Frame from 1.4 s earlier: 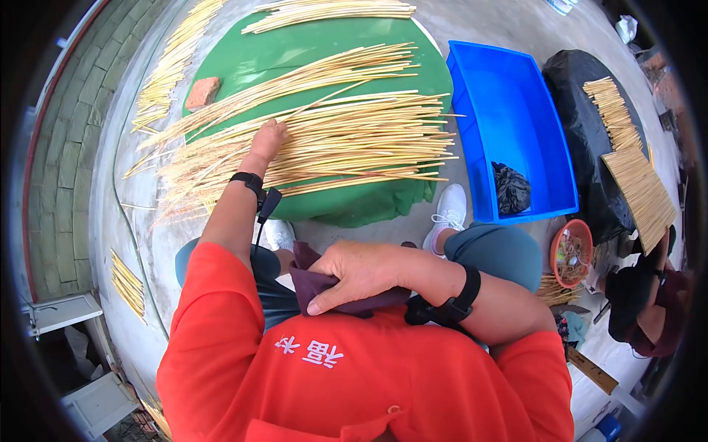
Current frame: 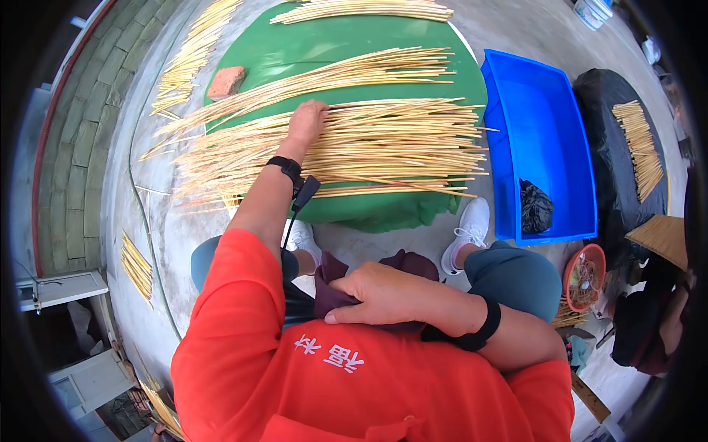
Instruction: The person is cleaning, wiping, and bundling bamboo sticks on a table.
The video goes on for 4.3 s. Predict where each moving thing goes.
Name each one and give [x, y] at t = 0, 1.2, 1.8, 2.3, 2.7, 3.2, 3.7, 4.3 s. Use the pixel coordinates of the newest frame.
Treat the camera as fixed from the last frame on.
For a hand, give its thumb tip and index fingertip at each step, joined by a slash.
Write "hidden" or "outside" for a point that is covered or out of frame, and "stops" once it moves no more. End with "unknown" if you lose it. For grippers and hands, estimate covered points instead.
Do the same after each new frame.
purple cloth: [360, 282] [365, 243] [360, 250] [402, 213] [424, 215] [450, 179] [374, 189] [521, 161]
small bunch of bamboo sticks: hidden [322, 94] [307, 76] [376, 146] [397, 165] [374, 156] [356, 140] [356, 131]
left hand: [325, 111]/[326, 106] [304, 97]/[308, 93] [299, 79]/[299, 74] [365, 157]/[364, 165] [363, 172]/[358, 183] [334, 170]/[333, 185] [340, 146]/[337, 146] [290, 140]/[287, 136]
right hand: [333, 320]/[352, 304] [338, 269]/[358, 263] [332, 244]/[341, 243] [416, 161]/[411, 146] [433, 153]/[430, 141] [475, 115]/[475, 103] [387, 152]/[385, 128] [562, 116]/[570, 111]

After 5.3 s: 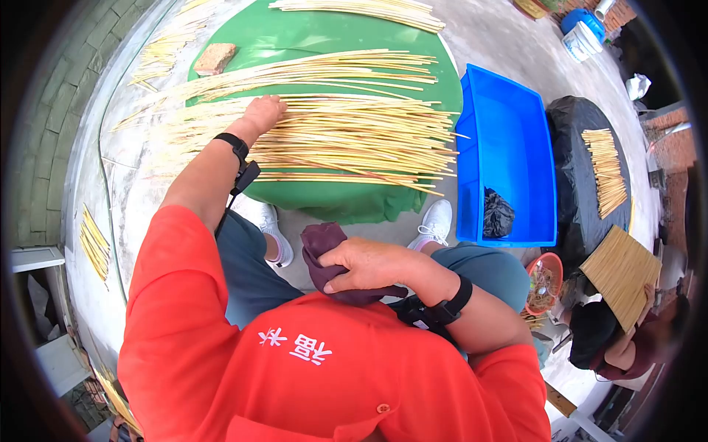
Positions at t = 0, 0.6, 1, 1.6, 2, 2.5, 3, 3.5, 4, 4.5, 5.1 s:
purple cloth: [330, 260] [324, 247] [324, 241] [328, 218] [329, 218] [345, 210] [335, 212] [355, 171] [403, 170] [418, 149] [404, 143]
small bunch of bamboo sticks: hidden hidden hidden [295, 87] [304, 85] [301, 87] [302, 64] [334, 60] [385, 134] [364, 131] [370, 120]
left hand: [278, 110]/[281, 107] [292, 111]/[304, 101] [302, 119]/[313, 106] [290, 86]/[292, 76] [286, 87]/[289, 83] [280, 87]/[282, 82] [287, 63]/[286, 60] [330, 66]/[314, 67] [382, 144]/[378, 147] [352, 136]/[358, 124] [351, 132]/[339, 126]
right hand: [330, 289]/[333, 276] [327, 286]/[332, 272] [330, 281]/[331, 269] [323, 252]/[327, 242] [318, 247]/[323, 239] [324, 232]/[333, 225] [319, 215]/[327, 215] [370, 147]/[370, 122] [422, 126]/[433, 111] [442, 107]/[451, 101] [430, 104]/[440, 94]

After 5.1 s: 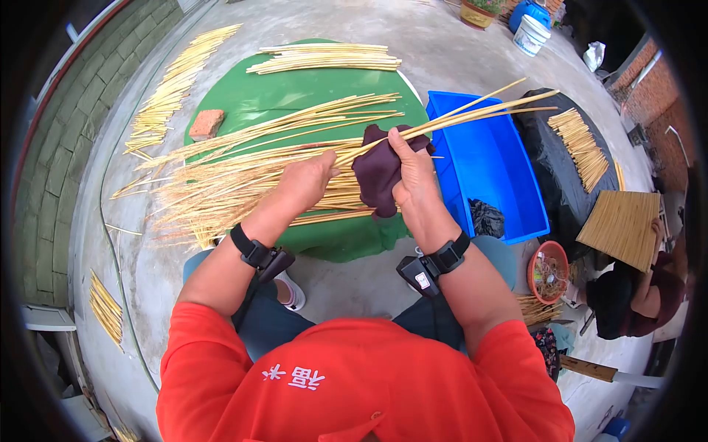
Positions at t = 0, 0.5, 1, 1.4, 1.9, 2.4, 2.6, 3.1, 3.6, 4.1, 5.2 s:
purple cloth: [379, 168] [370, 169] [472, 143] [404, 155] [407, 161] [520, 154] [492, 143] [339, 238] [333, 238] [333, 240] [335, 245]
small bunch of bamboo sticks: [348, 156] [355, 157] [325, 149] [342, 162] [348, 164] [260, 154] [262, 149] [287, 159] hidden hidden hidden
left hand: [335, 169]/[325, 166] [344, 172]/[332, 172] [277, 173]/[261, 170] [321, 170]/[298, 186] [326, 171]/[304, 197] [236, 168]/[219, 188] [246, 163]/[231, 176] [272, 171]/[262, 168] [266, 179]/[262, 170] [271, 175]/[277, 168] [275, 188]/[290, 180]
right hand: [392, 132]/[400, 123] [353, 157]/[364, 134] [489, 112]/[502, 109] [388, 151]/[394, 129] [408, 131]/[418, 117] [540, 129]/[543, 127] [500, 124]/[509, 114] [333, 261]/[322, 235] [331, 264]/[321, 247] [334, 265]/[324, 250] [334, 269]/[326, 255]

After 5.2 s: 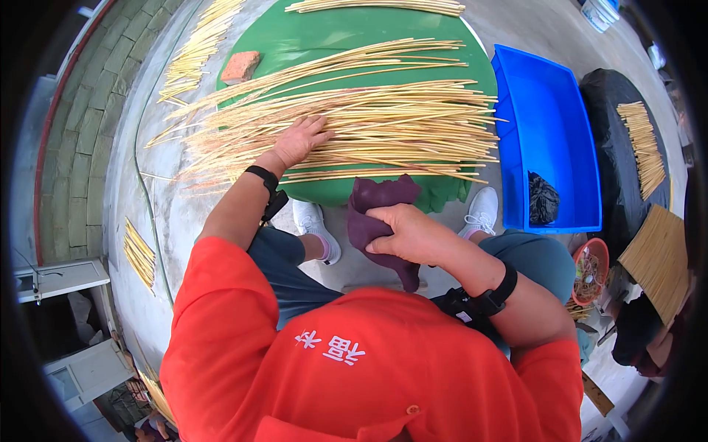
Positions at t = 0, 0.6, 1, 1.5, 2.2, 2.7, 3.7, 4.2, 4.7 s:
purple cloth: [376, 219] [387, 194] [394, 167] [387, 175] [425, 138] [452, 133] [545, 124] [584, 145] [563, 131]
small bunch of bamboo sticks: hidden [302, 73] [320, 69] [322, 69] [395, 69] [413, 116] [386, 92] [335, 88] [305, 96]
left hand: [314, 137]/[332, 129] [290, 86]/[293, 75] [300, 81]/[304, 70] [297, 78]/[301, 73] [381, 82]/[380, 71] [395, 129]/[388, 120] [311, 109]/[295, 102] [271, 99]/[261, 97] [294, 101]/[286, 99]
right hand: [372, 249]/[365, 229] [377, 224]/[370, 206] [384, 193]/[376, 178] [376, 199]/[369, 183] [444, 99]/[440, 84] [467, 81]/[471, 75] [569, 85]/[575, 81] [614, 116]/[613, 112] [582, 98]/[583, 91]

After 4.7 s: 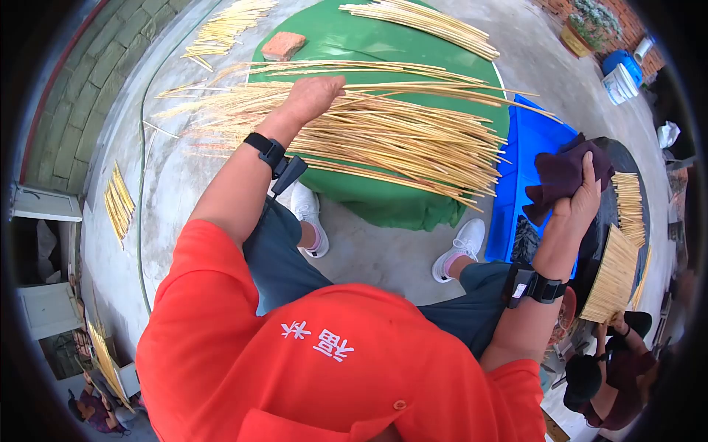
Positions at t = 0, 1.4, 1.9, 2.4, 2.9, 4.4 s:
purple cloth: [564, 175] [427, 177] [431, 179] [445, 172] [562, 177] [528, 177]
few thin bamboo sticks: hidden [366, 81] [361, 52] [366, 23] [395, 109] hidden
single bamboo stick: hidden hidden hidden [363, 183] [363, 183] [382, 218]
left hand: [342, 90]/[334, 86] [359, 86]/[357, 83] [355, 56]/[352, 57] [367, 30]/[361, 27] [355, 106]/[349, 101] [352, 220]/[353, 223]
right hand: [585, 152]/[587, 147] [410, 183]/[407, 178] [417, 175]/[411, 168] [435, 156]/[433, 144] [591, 153]/[595, 151] [550, 147]/[548, 137]

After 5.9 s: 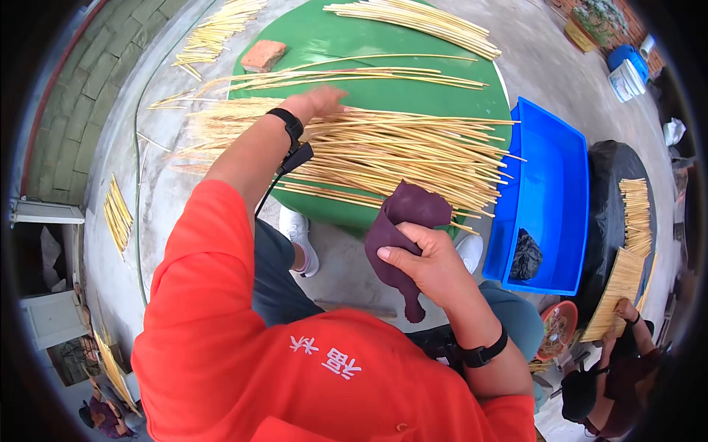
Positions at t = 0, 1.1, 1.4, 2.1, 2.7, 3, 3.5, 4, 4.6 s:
purple cloth: [404, 232] [413, 185] [412, 183] [415, 182] [413, 184] [409, 188] [413, 186] [424, 200] [461, 218]
small bunch of bamboo sticks: [348, 73] [327, 67] [331, 67] [319, 62] [321, 56] [310, 78] [335, 79] [352, 38] [548, 308]
left hand: [346, 109]/[347, 91] [321, 92]/[320, 88] [341, 78]/[340, 77] [319, 65]/[319, 53] [312, 59]/[320, 56] [290, 84]/[295, 77] [332, 92]/[336, 86] [332, 48]/[333, 44] [413, 175]/[432, 170]
right hand: [382, 250]/[381, 240] [401, 189]/[401, 185] [400, 187]/[400, 182] [407, 187]/[406, 181] [404, 188]/[403, 184] [399, 192]/[398, 187] [397, 192]/[397, 187] [409, 193]/[403, 189] [505, 173]/[495, 161]

